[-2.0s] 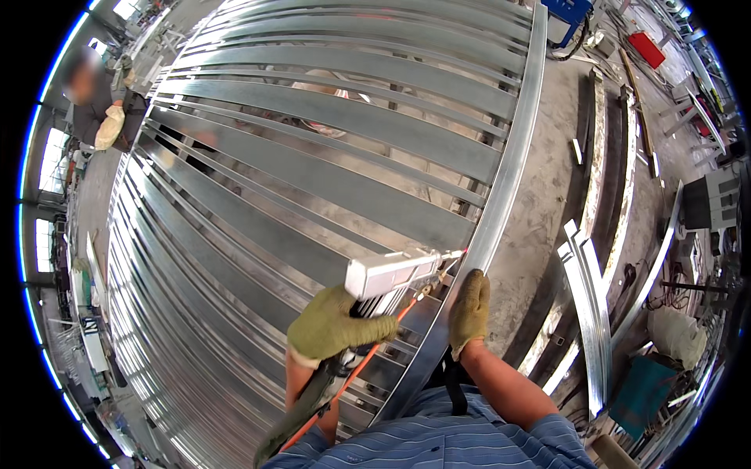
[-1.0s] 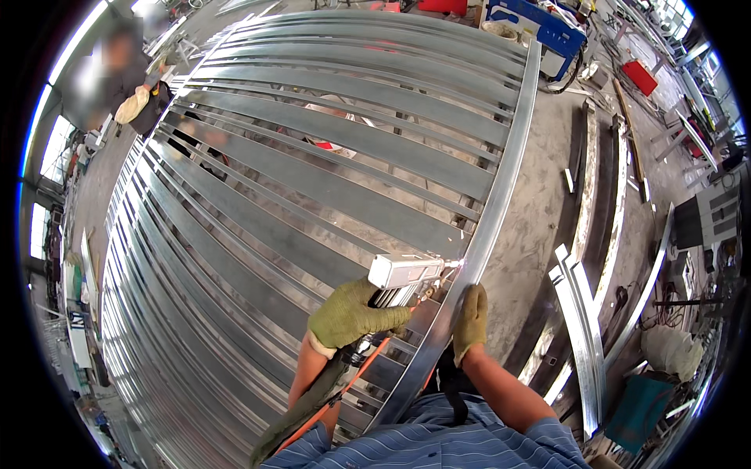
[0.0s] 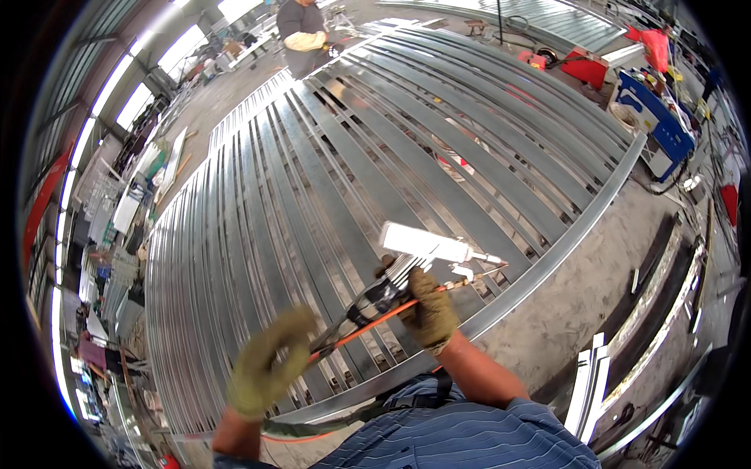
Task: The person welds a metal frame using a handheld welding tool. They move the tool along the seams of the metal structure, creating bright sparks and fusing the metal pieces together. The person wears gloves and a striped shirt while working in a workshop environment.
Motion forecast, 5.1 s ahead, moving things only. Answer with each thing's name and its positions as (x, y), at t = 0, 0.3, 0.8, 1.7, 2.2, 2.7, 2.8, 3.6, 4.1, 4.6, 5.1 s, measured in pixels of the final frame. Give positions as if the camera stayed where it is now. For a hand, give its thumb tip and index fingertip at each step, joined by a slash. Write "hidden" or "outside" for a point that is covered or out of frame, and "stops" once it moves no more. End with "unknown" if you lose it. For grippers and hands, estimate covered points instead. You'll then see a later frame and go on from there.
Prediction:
white handheld laser welding gun: (427, 250) (407, 272) (418, 253) (478, 260) (480, 260) (478, 264) (479, 263) (475, 267) stops
left hand: (313, 358)/(312, 320) (394, 313)/(412, 272) (402, 279)/(422, 256) (472, 282)/(478, 267) (480, 281)/(483, 269) (479, 284)/(483, 270) (480, 283)/(484, 270) (477, 288)/(480, 272) stops
right hand: (418, 273)/(393, 262) (390, 301)/(380, 304) (450, 323)/(452, 330) (527, 311)/(529, 311) (523, 318)/(526, 318) (523, 315)/(524, 314) stops

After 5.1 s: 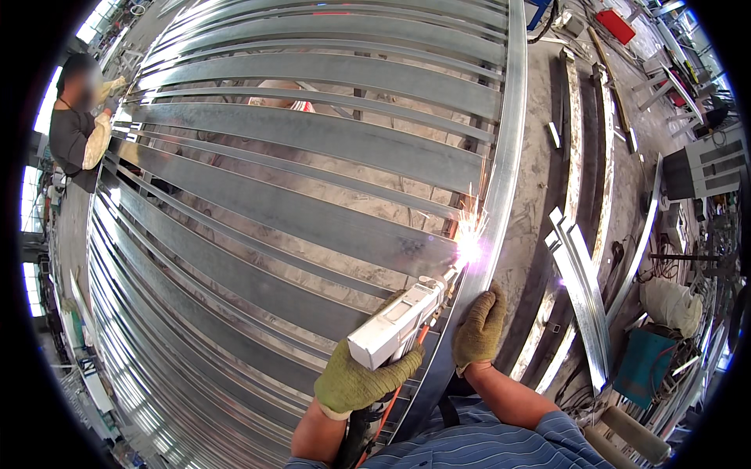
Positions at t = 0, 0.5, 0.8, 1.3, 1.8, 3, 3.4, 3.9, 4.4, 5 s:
white handheld laser welding gun: (400, 321) (402, 326) (405, 330) (406, 336) (404, 339) (403, 353) (406, 357) (396, 354) stops
left hand: (422, 357)/(409, 318) (424, 364)/(412, 324) (420, 368)/(410, 329) (425, 373)/(412, 329) (423, 377)/(408, 331) (421, 389)/(408, 346) (420, 396)/(404, 347) (417, 391)/(403, 352) stops

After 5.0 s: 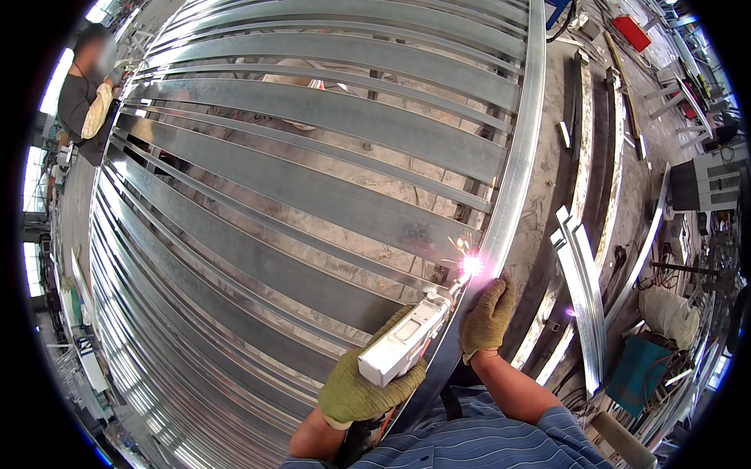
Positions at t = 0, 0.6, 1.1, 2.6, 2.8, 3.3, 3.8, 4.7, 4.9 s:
white handheld laser welding gun: (406, 338) (403, 340) (403, 343) (400, 335) (400, 334) (403, 336) (371, 349) (390, 357) (391, 358)
left hand: (425, 374)/(414, 335) (422, 377)/(411, 339) (419, 380)/(411, 341) (419, 373)/(409, 334) (419, 373)/(409, 334) (424, 375)/(414, 333) (395, 392)/(383, 345) (406, 392)/(399, 351) (406, 393)/(400, 352)

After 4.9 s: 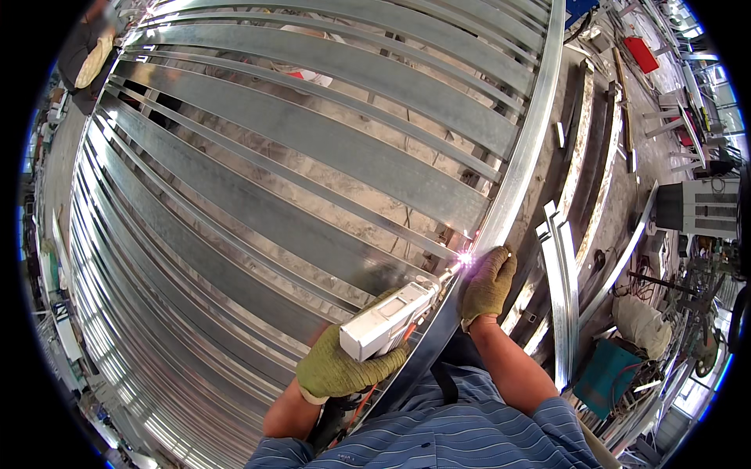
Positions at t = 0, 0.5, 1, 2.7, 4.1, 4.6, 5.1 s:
white handheld laser welding gun: (391, 318) (392, 320) (394, 326) (381, 345) (385, 355) (384, 359) (383, 365)
left hand: (407, 356)/(400, 313) (406, 357)/(400, 315) (405, 362)/(401, 321) (390, 383)/(385, 337) (393, 389)/(388, 339) (390, 393)/(386, 342) (389, 399)/(384, 344)

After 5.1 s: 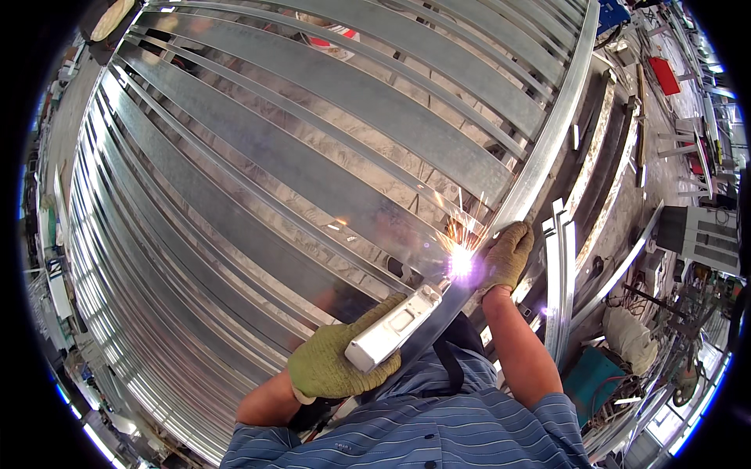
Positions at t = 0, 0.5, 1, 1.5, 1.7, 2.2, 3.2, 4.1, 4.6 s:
white handheld laser welding gun: (395, 327) (393, 332) (390, 335) (387, 339) (386, 340) (383, 344) (375, 349) (366, 335) (369, 325)
left hand: (397, 365)/(399, 305) (395, 367)/(395, 309) (392, 372)/(392, 315) (387, 375)/(389, 323) (389, 378)/(390, 315) (386, 381)/(385, 319) (377, 386)/(377, 333) (373, 374)/(372, 335) (374, 364)/(377, 315)
right hand: (522, 226)/(513, 221) (523, 225)/(518, 220) (523, 225)/(516, 220) (523, 222)/(517, 218) (523, 224)/(516, 219) (524, 223)/(518, 219) (521, 222)/(517, 217) (513, 217)/(509, 211) (525, 208)/(512, 208)

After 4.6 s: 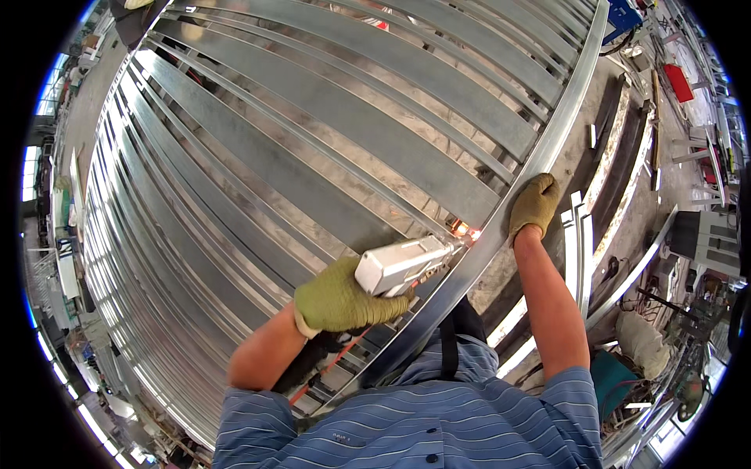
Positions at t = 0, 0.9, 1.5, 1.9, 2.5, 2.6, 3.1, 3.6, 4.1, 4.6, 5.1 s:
white handheld laser welding gun: (405, 265) (381, 273) (388, 276) (390, 280) (389, 286) (388, 288) (389, 292) (370, 295) (367, 316) stops
left hand: (408, 307)/(412, 257) (387, 310)/(391, 277) (394, 314)/(396, 284) (392, 317)/(394, 290) (392, 323)/(394, 293) (391, 323)/(395, 294) (387, 332)/(391, 297) (378, 339)/(384, 289) (368, 355)/(375, 301) (374, 354)/(379, 303) (378, 354)/(380, 305)

